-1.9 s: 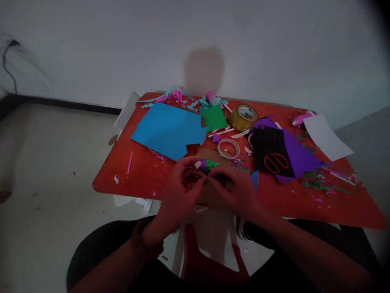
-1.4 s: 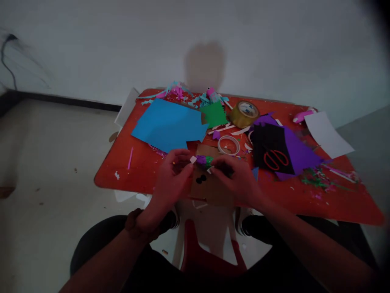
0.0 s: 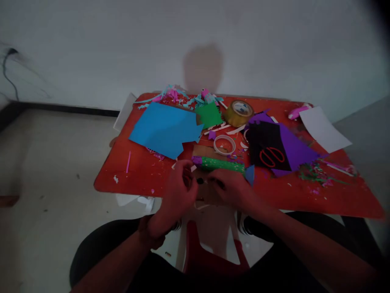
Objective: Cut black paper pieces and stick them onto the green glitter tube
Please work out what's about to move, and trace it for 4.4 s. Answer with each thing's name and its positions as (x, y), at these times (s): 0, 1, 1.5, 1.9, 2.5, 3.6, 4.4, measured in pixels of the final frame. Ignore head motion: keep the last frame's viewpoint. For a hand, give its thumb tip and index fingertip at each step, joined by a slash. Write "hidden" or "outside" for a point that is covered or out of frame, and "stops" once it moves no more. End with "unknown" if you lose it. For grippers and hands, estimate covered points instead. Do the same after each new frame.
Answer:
small white tape piece: (194, 168) hidden hidden hidden hidden hidden (202, 170)
left hand: (195, 177)/(195, 166) (189, 182)/(194, 167) (190, 182)/(194, 168) (189, 184)/(194, 167) (189, 183)/(194, 166) (190, 184)/(193, 167) (205, 174)/(193, 162)
right hand: (212, 180)/(207, 182) (205, 183)/(203, 185) (201, 184)/(199, 182) (202, 186)/(200, 180) (206, 186)/(204, 182) (207, 184)/(206, 185) (208, 175)/(211, 173)

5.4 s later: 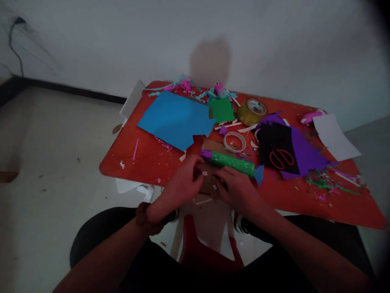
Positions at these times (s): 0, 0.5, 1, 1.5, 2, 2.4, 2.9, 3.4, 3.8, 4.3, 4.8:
small black paper piece: hidden hidden hidden hidden (204, 175) (206, 173) (209, 171) (209, 167) stops
small white tape piece: (205, 173) (203, 175) (201, 176) (202, 173) (205, 172) (206, 172) (209, 169) (215, 164) (212, 165) stops
left hand: (204, 172)/(204, 166) (201, 179)/(203, 169) (194, 173)/(199, 171) (194, 173)/(200, 169) (196, 175)/(204, 170) (205, 175)/(207, 174) (208, 172)/(210, 168) (210, 167)/(208, 165) (213, 167)/(211, 164) (213, 167)/(212, 164) (212, 164)/(210, 165)
right hand: (216, 178)/(213, 181) (208, 180)/(207, 183) (207, 175)/(208, 182) (208, 172)/(207, 176) (211, 171)/(209, 176) (209, 170)/(210, 175) (212, 169)/(214, 173) (216, 163)/(218, 170) (214, 164)/(214, 170) (215, 165)/(215, 169) (214, 163)/(216, 166)

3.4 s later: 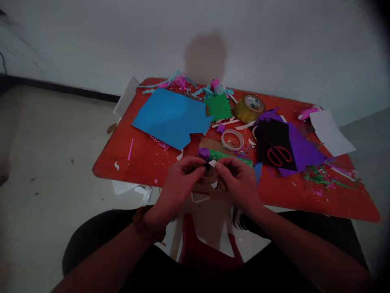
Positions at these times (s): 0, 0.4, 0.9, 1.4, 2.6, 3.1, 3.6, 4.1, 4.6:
small black paper piece: (207, 166) (209, 166) (209, 165) (208, 164) (229, 165) (254, 149) (259, 149) (256, 151) (256, 153)
small white tape piece: (213, 163) (210, 164) (210, 163) (208, 164) (229, 165) (254, 148) (260, 148) (256, 151) (256, 150)
left hand: (208, 167)/(205, 164) (211, 166)/(209, 164) (211, 167)/(209, 163) (210, 163)/(208, 165) (232, 163)/(226, 165) (258, 150)/(251, 155) (263, 150)/(259, 155) (256, 154)/(258, 156) (257, 154)/(257, 157)
right hand: (214, 163)/(216, 169) (212, 163)/(212, 169) (213, 164)/(213, 168) (212, 162)/(214, 165) (233, 162)/(234, 166) (258, 148)/(257, 154) (260, 151)/(260, 156) (259, 150)/(259, 154) (261, 150)/(258, 153)

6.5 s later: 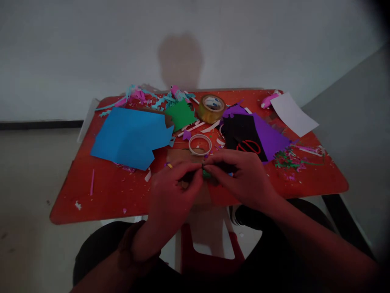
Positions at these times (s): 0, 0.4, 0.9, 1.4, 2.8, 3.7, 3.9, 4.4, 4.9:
red-handled scissors: (244, 146) (244, 146) (244, 146) (244, 146) (244, 146) (244, 146) (244, 146) (241, 149) (237, 156)
small black paper piece: (189, 199) (189, 199) (189, 199) (189, 199) (189, 199) (189, 194) (189, 193) (202, 174) (210, 167)
small white tape piece: (188, 198) (188, 198) (188, 198) (188, 198) (188, 198) (189, 194) (189, 193) (202, 175) (210, 166)
left hand: (198, 170)/(205, 169) (198, 170)/(205, 169) (198, 171)/(205, 170) (193, 165)/(195, 171) (175, 188)/(173, 189) (181, 198)/(185, 194) (188, 191)/(188, 194) (203, 170)/(198, 175) (211, 166)/(208, 169)
right hand: (207, 166)/(204, 171) (208, 167)/(205, 171) (209, 169)/(207, 174) (208, 165)/(210, 168) (195, 199)/(192, 195) (195, 195)/(195, 197) (194, 189)/(194, 193) (247, 147)/(246, 145) (238, 159)/(239, 145)

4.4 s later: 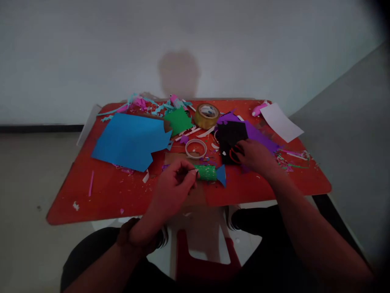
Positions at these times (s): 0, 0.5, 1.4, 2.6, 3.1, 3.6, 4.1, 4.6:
red-handled scissors: (235, 153) (230, 158) (217, 176) (228, 170) (223, 173) (210, 181) stops
small black paper piece: (197, 173) (203, 167) (197, 170) (202, 172) (195, 169) stops
small white tape piece: (197, 174) (204, 166) (197, 170) (201, 172) (195, 168) stops
left hand: (198, 170)/(193, 175) (205, 165)/(202, 169) (198, 171)/(194, 172) (204, 174)/(198, 172) (197, 168)/(193, 171) (194, 170)/(180, 161) (195, 170)/(181, 164) (195, 167)/(192, 166)
right hand: (239, 151)/(239, 149) (230, 161)/(231, 148) (212, 177)/(214, 174) (202, 174)/(222, 168) (197, 178)/(216, 173) (192, 190)/(218, 186) (191, 190)/(220, 186) (192, 190)/(216, 188)

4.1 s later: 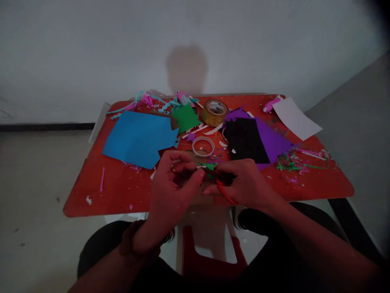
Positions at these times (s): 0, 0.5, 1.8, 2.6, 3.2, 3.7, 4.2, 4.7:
red-handled scissors: (218, 181) (218, 180) (213, 182) (216, 181) (215, 182) (234, 160) (242, 153) (243, 152)
left hand: (203, 169)/(189, 162) (204, 166)/(200, 165) (199, 168)/(197, 175) (201, 169)/(196, 173) (204, 173)/(198, 175) (200, 167)/(194, 174) (205, 168)/(200, 172) (204, 172)/(201, 176)
right hand: (199, 189)/(229, 185) (200, 190)/(225, 187) (195, 194)/(228, 190) (199, 186)/(227, 184) (198, 190)/(229, 187) (216, 160)/(236, 167) (245, 147)/(245, 148) (207, 174)/(207, 179)

